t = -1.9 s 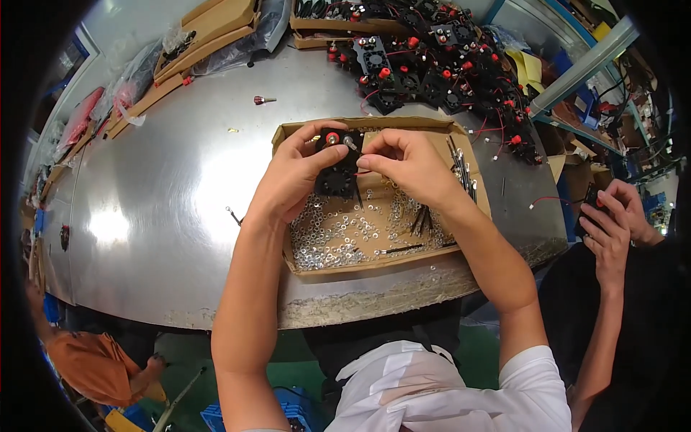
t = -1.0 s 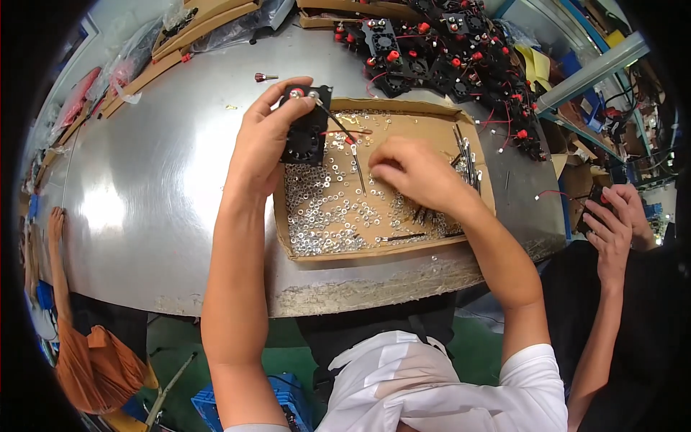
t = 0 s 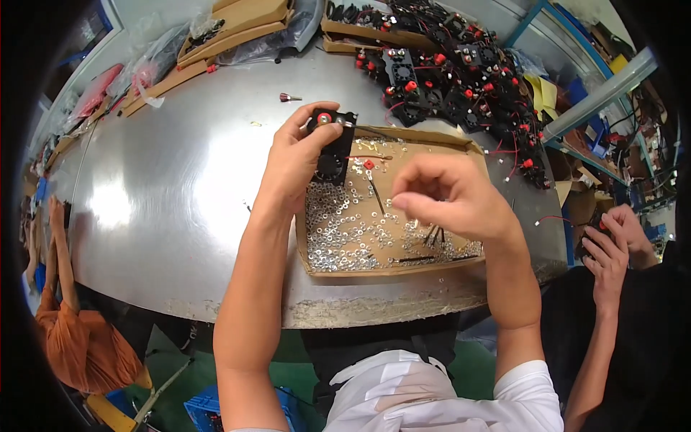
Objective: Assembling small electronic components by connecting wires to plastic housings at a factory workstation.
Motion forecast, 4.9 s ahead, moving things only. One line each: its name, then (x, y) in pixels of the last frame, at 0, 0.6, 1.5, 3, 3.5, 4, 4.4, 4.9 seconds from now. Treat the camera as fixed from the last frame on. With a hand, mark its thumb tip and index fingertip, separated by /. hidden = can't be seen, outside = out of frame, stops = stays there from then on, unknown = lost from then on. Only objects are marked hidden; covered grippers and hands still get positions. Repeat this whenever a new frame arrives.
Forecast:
black fan housing with red terminal: (333, 147) (358, 164) (359, 175) (351, 165) (361, 172) stops
short black wire with ring terminal: (368, 132) (382, 176) (376, 187) (366, 171) (376, 194) stops
left hand: (338, 126)/(339, 109) (371, 151)/(372, 130) (369, 157)/(377, 137) (363, 145)/(364, 127) (374, 154)/(377, 134) (373, 162)/(378, 135) stops
right hand: (397, 212)/(396, 208) (387, 147)/(385, 144) (381, 157)/(379, 144) (397, 167)/(393, 158) (387, 157)/(381, 146) (388, 157)/(386, 148) (385, 162)/(387, 147) (383, 155)/(385, 143)

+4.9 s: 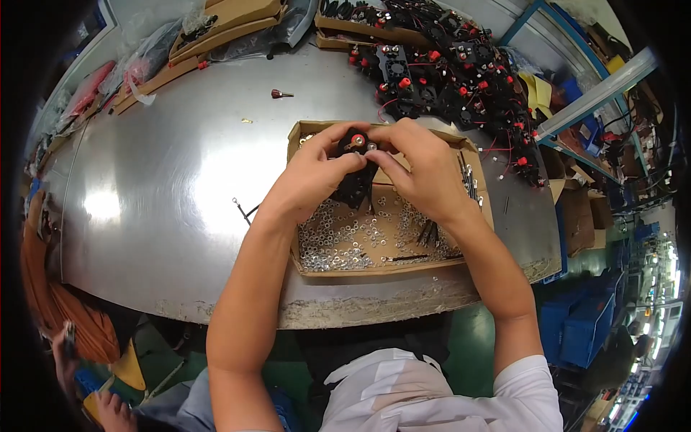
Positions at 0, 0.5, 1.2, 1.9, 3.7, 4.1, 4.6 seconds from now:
black fan housing with red terminal: (355, 170) (364, 172) (190, 130) (182, 145) stops
black fan housing with red terminal: (418, 92) (418, 92) (418, 92) (418, 92) (418, 92) (418, 92) (403, 110)
left hand: (364, 160)/(371, 131) (373, 170)/(381, 136) (184, 116)/(177, 114) (314, 117)/(293, 85) (334, 156)/(344, 125) (337, 152)/(343, 130) (354, 147)/(345, 125)
right hand: (377, 152)/(379, 140) (383, 159)/(387, 142) (501, 409)/outside (505, 409)/outside (443, 138)/(440, 121) (427, 106)/(418, 86) (413, 131)/(403, 125)

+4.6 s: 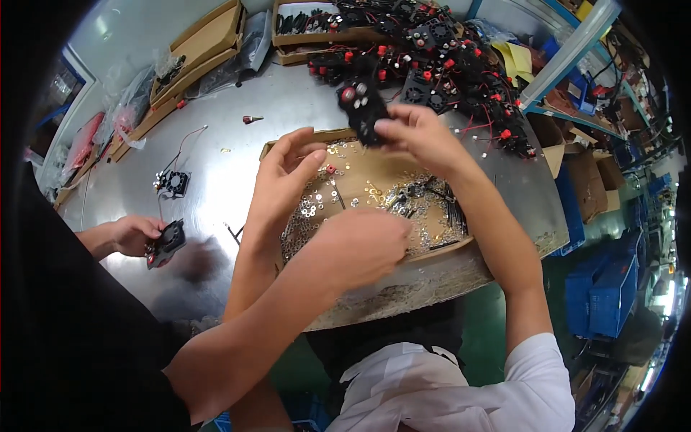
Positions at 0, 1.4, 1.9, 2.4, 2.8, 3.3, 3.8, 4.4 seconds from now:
black fan housing with red terminal: (364, 109) (303, 155) (305, 156) (314, 148) (311, 154) (317, 157) (316, 160) (315, 162)
left hand: (320, 156)/(313, 136) (290, 140)/(299, 126) (292, 144)/(298, 127) (305, 143)/(303, 118) (305, 149)/(301, 124) (315, 151)/(310, 126) (315, 155)/(309, 129) (316, 157)/(310, 131)
right hand: (378, 128)/(369, 123) (380, 200)/(378, 190) (401, 388)/outside (435, 346)/(412, 334) (382, 195)/(383, 189) (384, 193)/(384, 187) (384, 199)/(386, 189) (384, 181)/(377, 172)

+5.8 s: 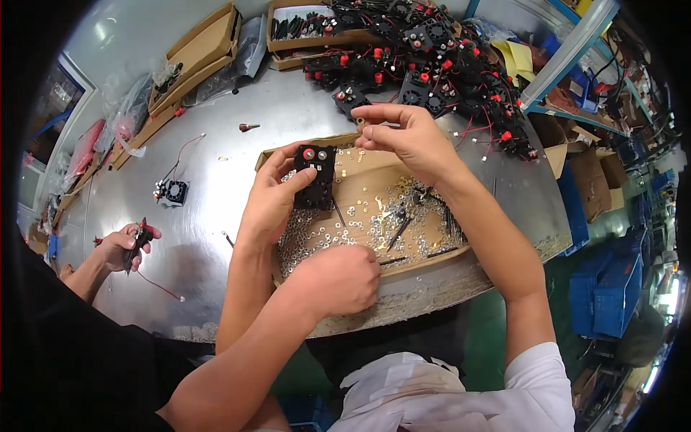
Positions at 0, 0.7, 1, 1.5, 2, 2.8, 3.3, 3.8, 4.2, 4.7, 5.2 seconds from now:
black fan housing with red terminal: (314, 177) (318, 177) (327, 182) (332, 182) (305, 175) (304, 173) (300, 175) (292, 173) (249, 153) (235, 158) (248, 165)
small brass ring lug: (361, 122) (318, 155) (314, 152) (309, 148) (304, 143) (300, 141) (297, 147) (286, 145) hidden hidden hidden
left hand: (313, 171)/(309, 146) (315, 167)/(315, 143) (330, 165)/(326, 144) (335, 166)/(331, 147) (298, 154)/(302, 140) (300, 151)/(304, 138) (285, 250)/(279, 249) (336, 274)/(338, 268) (219, 145)/(225, 128) (211, 147)/(215, 133) (223, 156)/(229, 141)
right hand: (364, 132)/(353, 115) (323, 151)/(319, 144) (333, 152)/(332, 143) (337, 153)/(337, 141) (375, 184)/(367, 172) (360, 234)/(352, 228) (429, 208)/(421, 200) (464, 203)/(460, 192) (446, 195)/(443, 186) (466, 135)/(461, 129) (467, 143)/(462, 138)

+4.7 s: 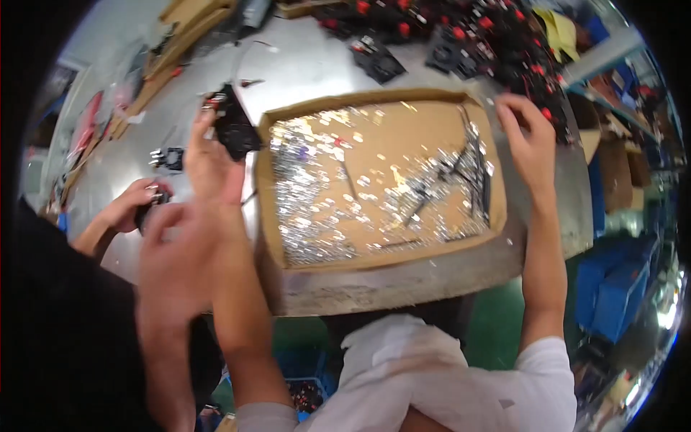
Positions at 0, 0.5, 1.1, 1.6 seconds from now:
black fan housing with red terminal: (233, 122) (249, 128) (252, 114) (267, 117)
left hand: (205, 113)/(210, 95) (220, 122)/(226, 102) (233, 106)/(238, 88) (250, 102)/(253, 87)
right hand: (502, 109)/(498, 102) (501, 117)/(497, 110) (391, 225)/(363, 213) (308, 237)/(269, 232)

